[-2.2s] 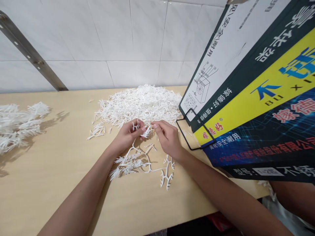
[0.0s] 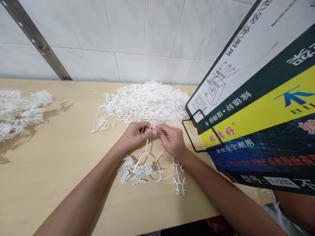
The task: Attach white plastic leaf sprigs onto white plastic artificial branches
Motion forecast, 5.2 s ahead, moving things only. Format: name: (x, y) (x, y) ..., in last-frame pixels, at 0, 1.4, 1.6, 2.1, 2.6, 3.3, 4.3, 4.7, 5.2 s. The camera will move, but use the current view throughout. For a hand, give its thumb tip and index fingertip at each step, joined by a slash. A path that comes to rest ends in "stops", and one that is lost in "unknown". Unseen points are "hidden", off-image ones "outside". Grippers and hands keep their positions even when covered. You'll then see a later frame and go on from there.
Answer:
white plastic branch: (149, 161) (149, 164) (149, 166) (149, 162) (150, 162) (149, 168) (132, 161) (144, 153) (160, 147)
left hand: (157, 132)/(149, 137) (157, 135)/(147, 139) (159, 138)/(149, 142) (155, 129)/(147, 135) (157, 131)/(149, 137) (156, 138)/(150, 142) (136, 128)/(141, 126) (145, 128)/(144, 125) (155, 140)/(158, 133)
right hand: (157, 129)/(154, 132) (154, 130)/(154, 134) (159, 126)/(159, 133) (149, 136)/(149, 132) (162, 123)/(159, 128) (159, 132)/(158, 134) (160, 133)/(152, 134) (169, 125)/(149, 128) (172, 118)/(173, 118)

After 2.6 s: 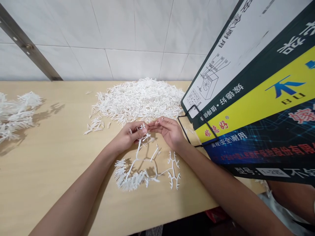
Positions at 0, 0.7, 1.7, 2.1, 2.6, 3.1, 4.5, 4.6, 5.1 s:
white plastic branch: (145, 161) (144, 166) (125, 161) (138, 152) (155, 145) (151, 139) (148, 153) (148, 155) (146, 154)
left hand: (151, 129)/(144, 136) (150, 136)/(145, 140) (129, 127)/(134, 125) (138, 127)/(137, 123) (149, 138)/(153, 130) (137, 126)/(138, 117) (150, 128)/(146, 135) (151, 129)/(144, 133) (149, 126)/(140, 136)
right hand: (156, 120)/(154, 126) (152, 130)/(152, 132) (154, 131)/(146, 133) (162, 122)/(143, 127) (165, 115)/(167, 115) (169, 118)/(167, 116) (152, 127)/(146, 124) (151, 128)/(143, 123) (148, 130)/(144, 129)

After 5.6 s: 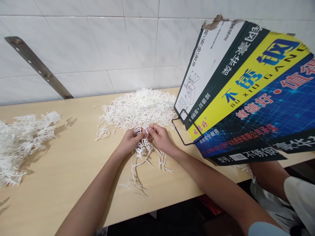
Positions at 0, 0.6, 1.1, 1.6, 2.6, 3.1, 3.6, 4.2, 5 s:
white plastic branch: (145, 154) (146, 151) (145, 155) (148, 153) (149, 160) (148, 159) (148, 165) (154, 161) (146, 157)
left hand: (147, 131)/(144, 137) (143, 129)/(139, 135) (147, 134)/(145, 139) (147, 131)/(141, 139) (149, 138)/(143, 144) (148, 137)/(141, 144) (149, 144)/(143, 148) (151, 139)/(144, 148) (148, 136)/(143, 139)
right hand: (146, 129)/(147, 134) (146, 129)/(145, 124) (145, 132)/(148, 136) (144, 132)/(144, 131) (147, 131)/(151, 139) (149, 128)/(145, 124) (149, 126)/(150, 134) (146, 131)/(145, 134) (148, 130)/(144, 125)

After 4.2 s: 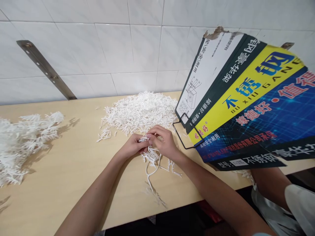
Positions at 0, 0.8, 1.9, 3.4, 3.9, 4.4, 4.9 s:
white plastic branch: (154, 164) (147, 160) (143, 166) (131, 174) (140, 168) (138, 166) (145, 147)
left hand: (152, 142)/(145, 151) (149, 139)/(144, 142) (152, 140)/(145, 142) (143, 148)/(142, 153) (148, 142)/(147, 147) (145, 138)/(141, 144) (132, 124)/(132, 132)
right hand: (148, 134)/(147, 137) (149, 133)/(146, 128) (148, 132)/(150, 135) (146, 139)/(147, 144) (144, 137)/(145, 137) (147, 136)/(145, 133) (153, 134)/(141, 139)

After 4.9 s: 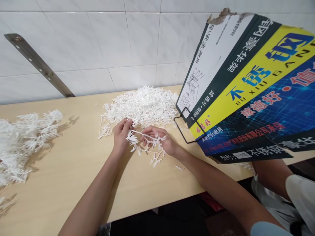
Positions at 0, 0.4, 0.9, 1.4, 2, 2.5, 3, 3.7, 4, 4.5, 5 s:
white plastic branch: (146, 143) (152, 160) (151, 157) (123, 162) (138, 166) (138, 164) (138, 166) (138, 166) (138, 165) (136, 162) (153, 145)
left hand: (133, 120)/(132, 128) (145, 132)/(142, 139) (138, 141)/(142, 135) (117, 139)/(118, 141) (140, 149)/(143, 147) (140, 146)/(144, 144) (140, 149)/(143, 149) (141, 148)/(142, 150) (141, 147)/(142, 148) (135, 120)/(143, 125) (136, 121)/(139, 122)
right hand: (154, 129)/(143, 135) (141, 137)/(147, 138) (147, 130)/(152, 132) (164, 166)/(165, 146) (139, 122)/(138, 114) (137, 107)/(138, 106) (125, 125)/(117, 111) (117, 96)/(119, 96) (135, 84)/(135, 77) (134, 140)/(138, 139) (151, 118)/(152, 124)

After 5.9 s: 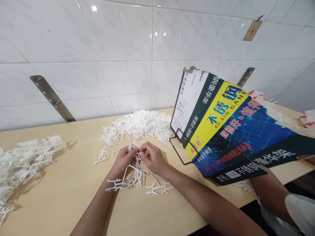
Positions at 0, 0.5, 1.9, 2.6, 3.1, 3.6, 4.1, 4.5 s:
left hand: (141, 148)/(138, 154) (139, 148)/(138, 155) (144, 155)/(143, 160) (145, 155)/(143, 163) (143, 150)/(142, 159) (146, 156)/(144, 163) stops
right hand: (140, 153)/(140, 154) (142, 148)/(140, 151) (143, 146)/(146, 151) (141, 150)/(142, 154) (141, 147)/(138, 147) (144, 144)/(144, 147) (140, 147)/(142, 153) (142, 146)/(139, 139)

